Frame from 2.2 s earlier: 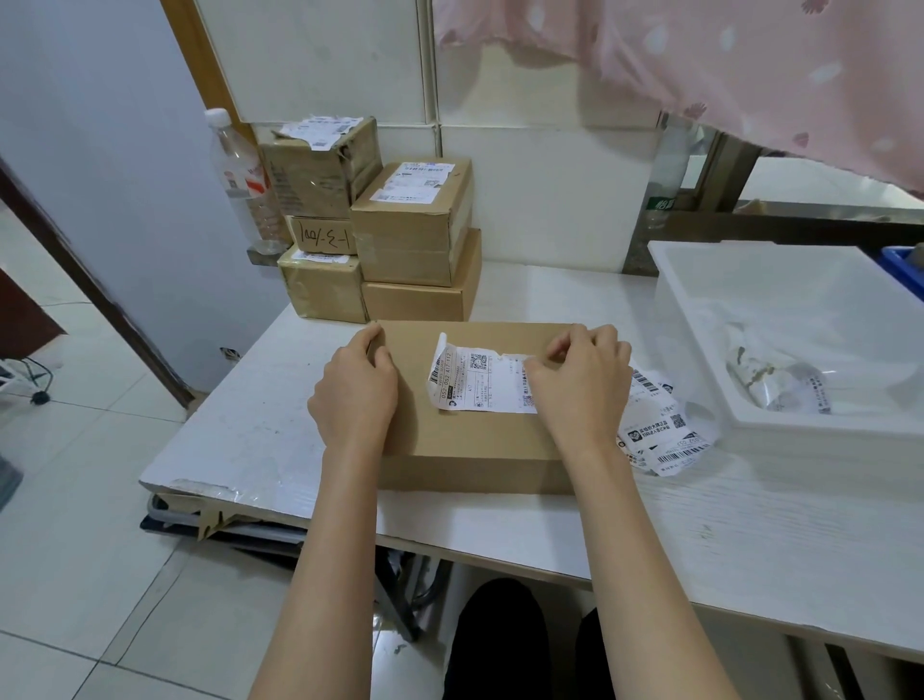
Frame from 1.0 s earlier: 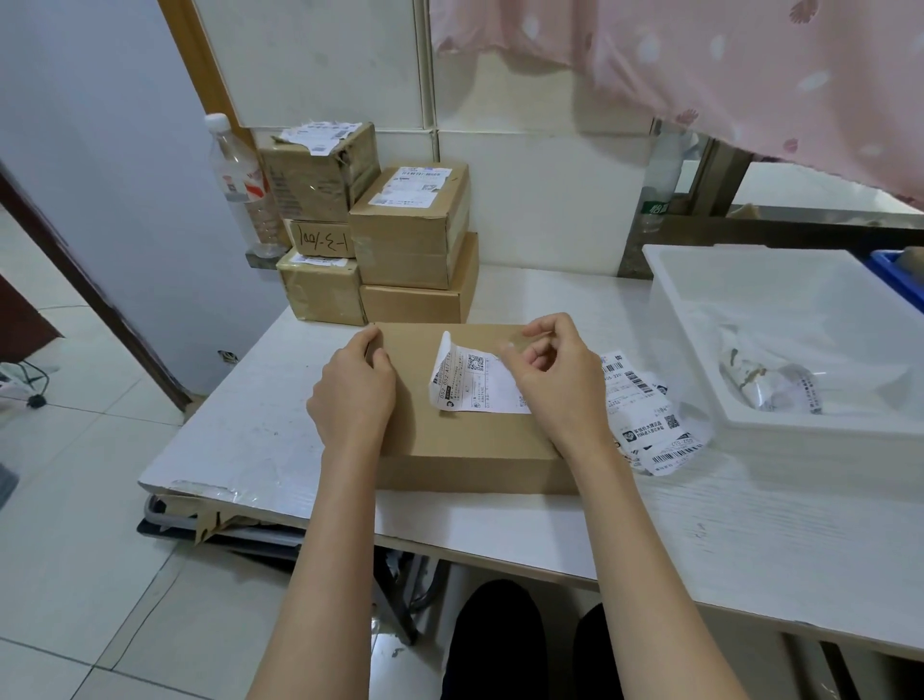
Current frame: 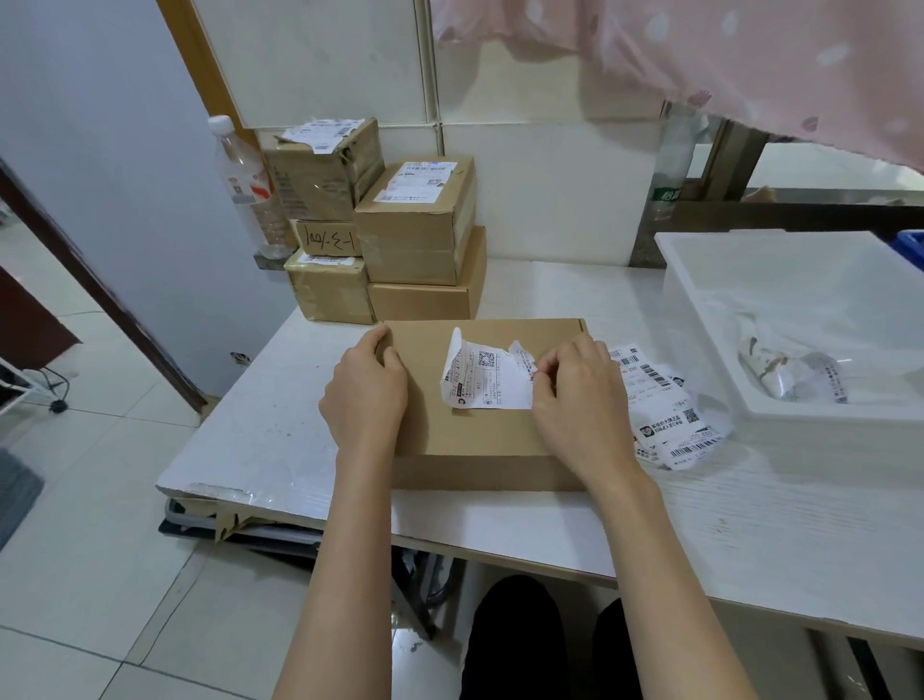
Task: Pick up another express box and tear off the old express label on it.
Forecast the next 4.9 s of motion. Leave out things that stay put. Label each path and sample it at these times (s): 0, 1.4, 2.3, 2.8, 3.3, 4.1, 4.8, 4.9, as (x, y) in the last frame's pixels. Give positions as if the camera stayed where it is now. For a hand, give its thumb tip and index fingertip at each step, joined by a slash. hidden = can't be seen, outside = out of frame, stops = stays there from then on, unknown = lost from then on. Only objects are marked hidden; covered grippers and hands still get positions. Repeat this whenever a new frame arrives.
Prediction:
right hand: (547, 372)/(540, 377) (535, 361)/(556, 350) (528, 397)/(500, 388) (517, 382)/(501, 378) (511, 367)/(516, 370) (515, 374)/(514, 366) (505, 353)/(500, 350) (512, 353)/(501, 346)

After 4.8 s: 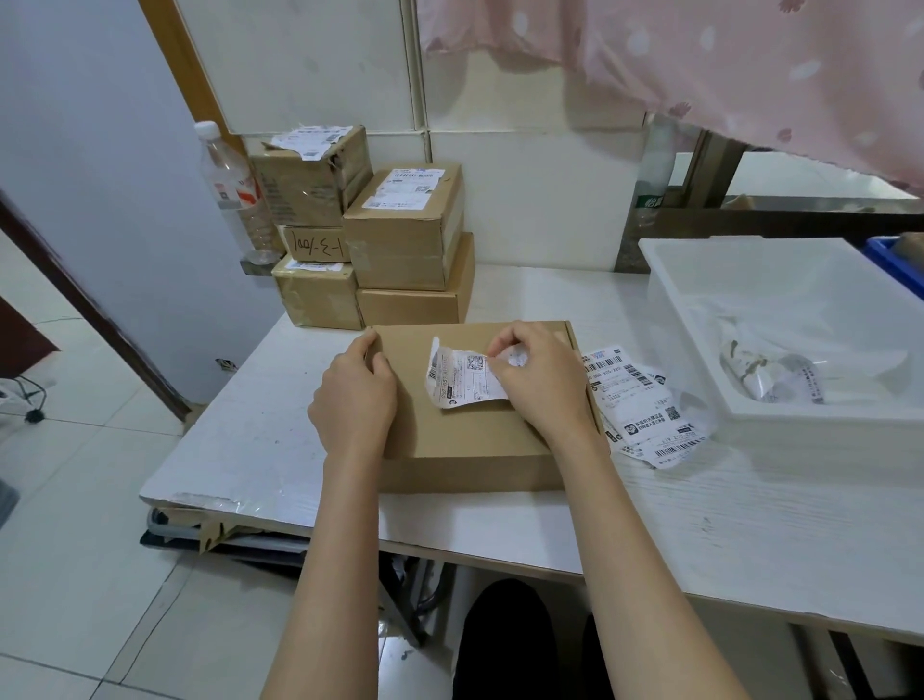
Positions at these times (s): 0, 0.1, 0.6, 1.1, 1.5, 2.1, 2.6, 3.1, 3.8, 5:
crumpled old express label: (469, 375) (471, 375) (476, 383) (475, 375) (475, 376) (483, 368) (476, 341) (505, 335) (512, 334) (529, 318)
right hand: (494, 358)/(489, 355) (501, 357)/(490, 351) (496, 358)/(488, 365) (502, 366)/(493, 341) (498, 362)/(496, 359) (503, 383)/(501, 374) (503, 351)/(506, 369) (517, 357)/(531, 350) (510, 357)/(529, 347) (545, 342)/(553, 346)

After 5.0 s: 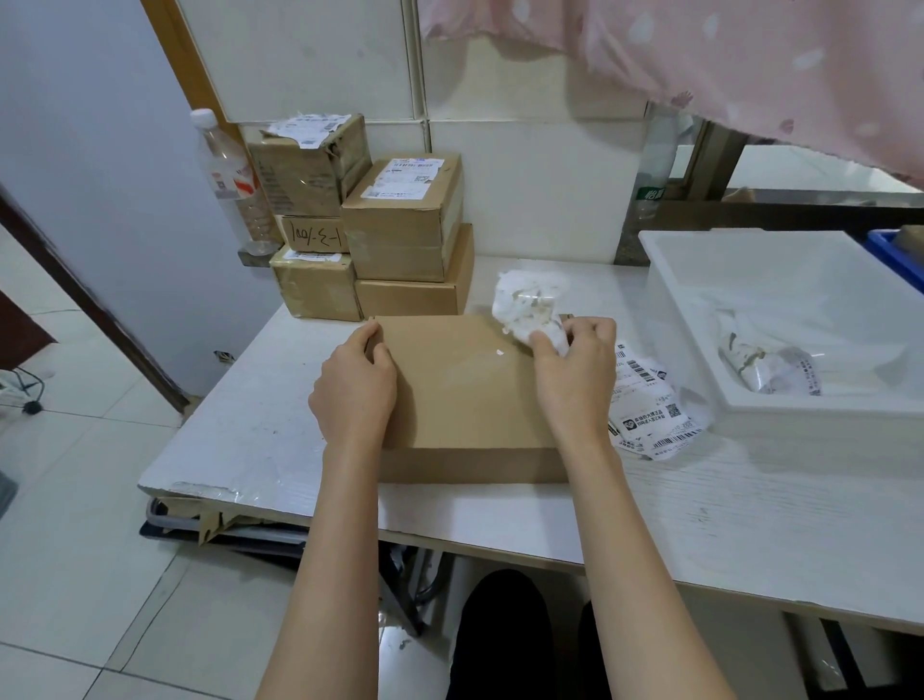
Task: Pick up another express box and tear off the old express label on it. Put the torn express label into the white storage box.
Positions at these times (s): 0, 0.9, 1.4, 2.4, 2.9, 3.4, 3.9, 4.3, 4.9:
crumpled old express label: (528, 309) (721, 236) (904, 276) (847, 311) (824, 340) (838, 357) (835, 353) (840, 343) (834, 336)
left hand: (368, 346)/(370, 318) (634, 303)/(628, 295) (717, 350)/(706, 369) (719, 349)/(701, 362) (721, 351)/(705, 365) (718, 353)/(702, 367) (718, 346)/(707, 360) (719, 351)/(706, 367) (703, 353)/(699, 374)
right hand: (544, 333)/(552, 337) (723, 286)/(727, 283) (893, 301)/(895, 308) (851, 344)/(869, 312) (851, 334)/(863, 329) (864, 338)/(892, 341) (865, 344)/(902, 305) (882, 344)/(891, 328) (871, 319)/(871, 310)

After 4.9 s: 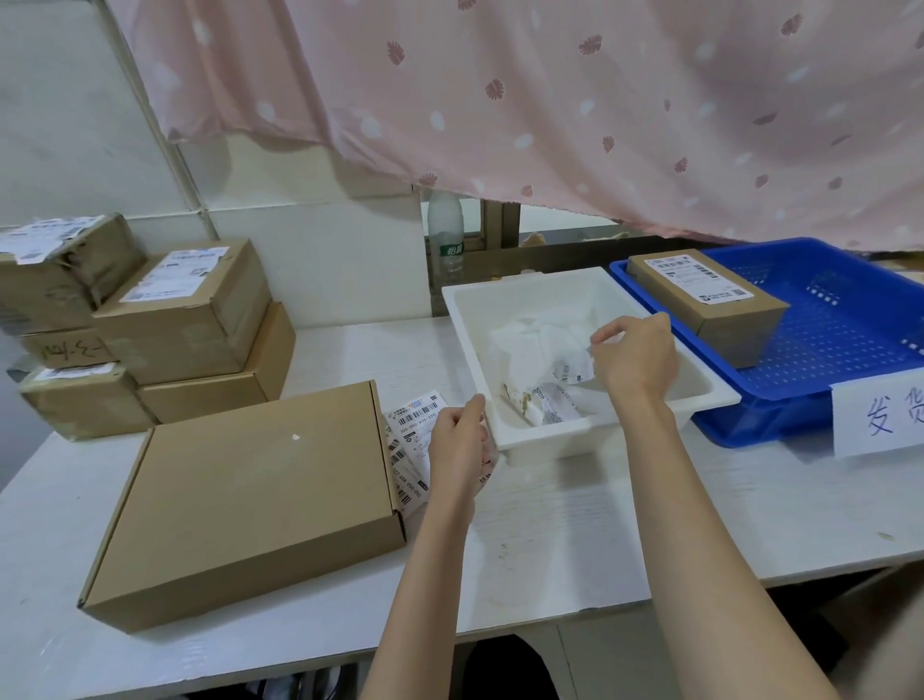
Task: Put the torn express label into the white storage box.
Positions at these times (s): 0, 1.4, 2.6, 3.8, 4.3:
crumpled old express label: (575, 362) (538, 376) (578, 376) stops
express label with backing paper: (417, 432) (407, 436) (417, 409) (381, 398) (378, 403)
left hand: (481, 398)/(480, 418) (451, 451)/(445, 448) (400, 391)/(398, 391) (363, 391)/(337, 386) (356, 382)/(368, 397)
right hand: (605, 340)/(603, 333) (565, 361)/(570, 337) (441, 401)/(423, 379) (395, 427)/(383, 377) (378, 424)/(385, 397)

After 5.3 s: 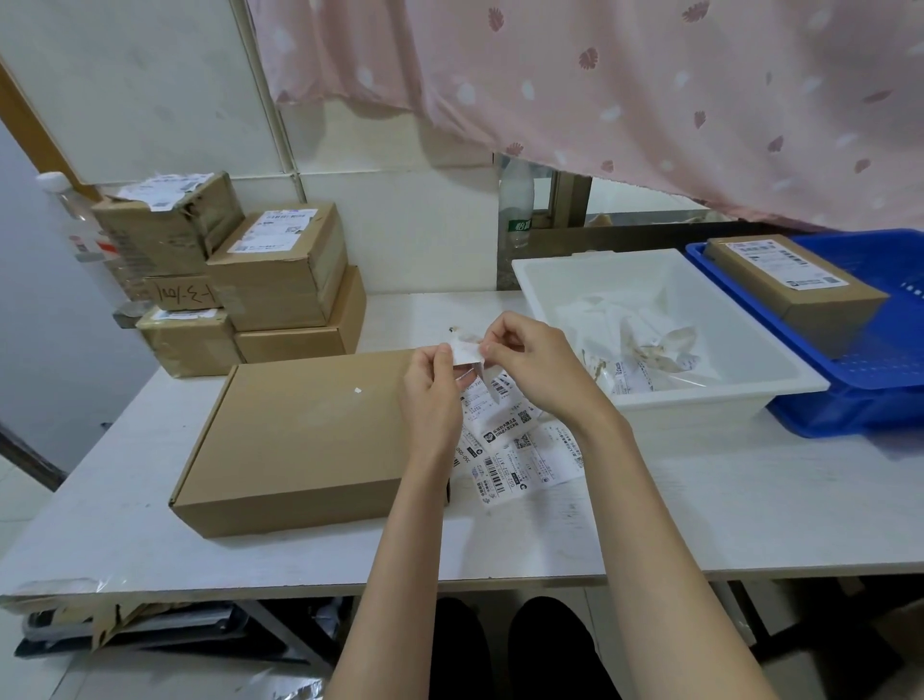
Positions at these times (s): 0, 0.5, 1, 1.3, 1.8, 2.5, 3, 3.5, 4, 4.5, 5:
express label with backing paper: (468, 354) (476, 344) (463, 336) (466, 336) (486, 338) (467, 341) (481, 341) (493, 343) (481, 359) (500, 344) (500, 348)
left hand: (440, 347)/(461, 354) (446, 345)/(469, 350) (429, 328)/(476, 344) (472, 337)/(487, 343) (487, 349)/(500, 355) (474, 347)/(491, 349) (483, 346)/(500, 340) (494, 360)/(503, 368) (494, 366)/(501, 365) (500, 365)/(504, 375) (488, 372)/(498, 367)
right hand: (483, 343)/(485, 354) (500, 331)/(497, 342) (478, 338)/(478, 351) (484, 334)/(483, 346) (513, 327)/(506, 340) (477, 350)/(488, 355) (500, 341)/(509, 345) (519, 325)/(521, 346) (504, 348)/(508, 354) (531, 318)/(527, 338) (530, 337)/(534, 362)

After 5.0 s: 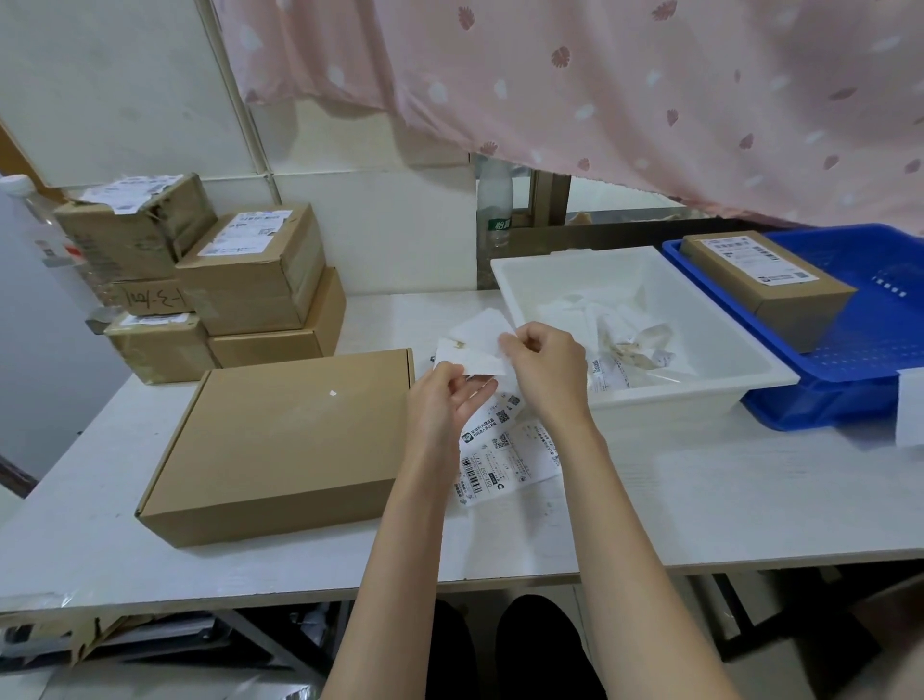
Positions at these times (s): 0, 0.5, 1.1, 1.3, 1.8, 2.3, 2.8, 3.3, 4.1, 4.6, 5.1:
express label with backing paper: (475, 348) (481, 339) (466, 339) (473, 334) (486, 349) (483, 357) (488, 358) (502, 356) (492, 359) (463, 350) (466, 330)
left hand: (463, 372)/(473, 367) (477, 356)/(475, 375) (500, 368)/(502, 378) (497, 371)/(487, 377) (507, 387)/(491, 359) (471, 336)/(489, 346) (467, 344)/(478, 356) (476, 370)/(493, 371) (463, 380)/(457, 336) (414, 351)/(450, 336) (451, 326)/(476, 320)
right hand: (505, 336)/(509, 361) (518, 324)/(515, 347) (507, 321)/(504, 342) (521, 319)/(515, 344) (497, 325)/(506, 340) (479, 324)/(498, 338) (479, 329)/(516, 350) (517, 324)/(522, 336) (511, 320)/(516, 344) (482, 316)/(493, 336) (467, 338)/(467, 333)

